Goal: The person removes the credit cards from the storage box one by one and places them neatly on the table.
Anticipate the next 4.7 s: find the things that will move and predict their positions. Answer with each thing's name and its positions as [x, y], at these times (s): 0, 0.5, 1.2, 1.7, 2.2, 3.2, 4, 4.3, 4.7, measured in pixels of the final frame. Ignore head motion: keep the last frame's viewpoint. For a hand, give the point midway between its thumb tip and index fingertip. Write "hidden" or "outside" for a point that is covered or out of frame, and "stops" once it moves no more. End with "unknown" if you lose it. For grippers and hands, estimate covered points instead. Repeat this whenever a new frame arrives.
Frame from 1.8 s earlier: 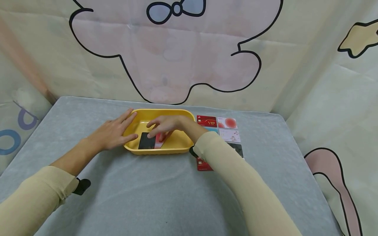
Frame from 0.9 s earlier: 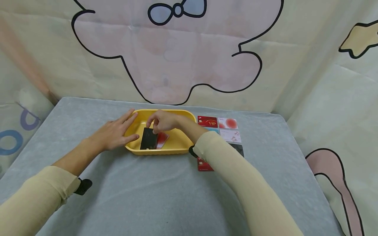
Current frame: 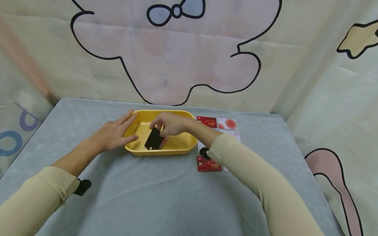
black VIP card: [154, 139] [158, 137] [175, 134] [187, 137] [197, 144] [208, 171] [213, 180] stops
right hand: [157, 132] [162, 130] [181, 129] [194, 131] [207, 139] [218, 167] [223, 177] stops

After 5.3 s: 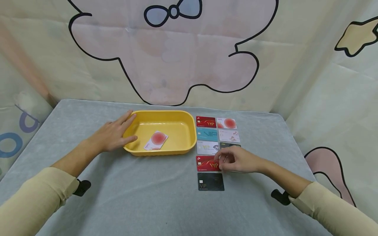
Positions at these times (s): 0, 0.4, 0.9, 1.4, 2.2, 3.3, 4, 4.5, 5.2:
right hand: [220, 166] [206, 137] [183, 124] [172, 130] [162, 129] [156, 132] [150, 128] stops

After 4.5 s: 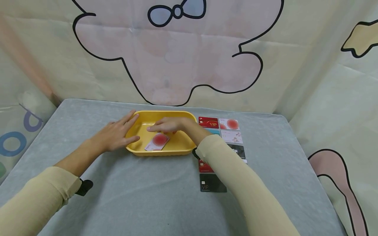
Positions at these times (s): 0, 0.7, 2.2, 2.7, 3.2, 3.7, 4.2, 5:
white card with red circles: [157, 142] [159, 141] [162, 140] [177, 139] [190, 144] [208, 161] [224, 170] [240, 181]
right hand: [152, 130] [154, 130] [163, 132] [178, 131] [194, 136] [212, 154] [227, 163] [247, 175]

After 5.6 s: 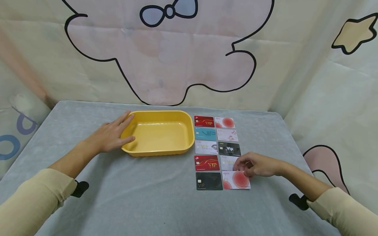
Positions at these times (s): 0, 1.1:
right hand: [242, 174] [239, 167]

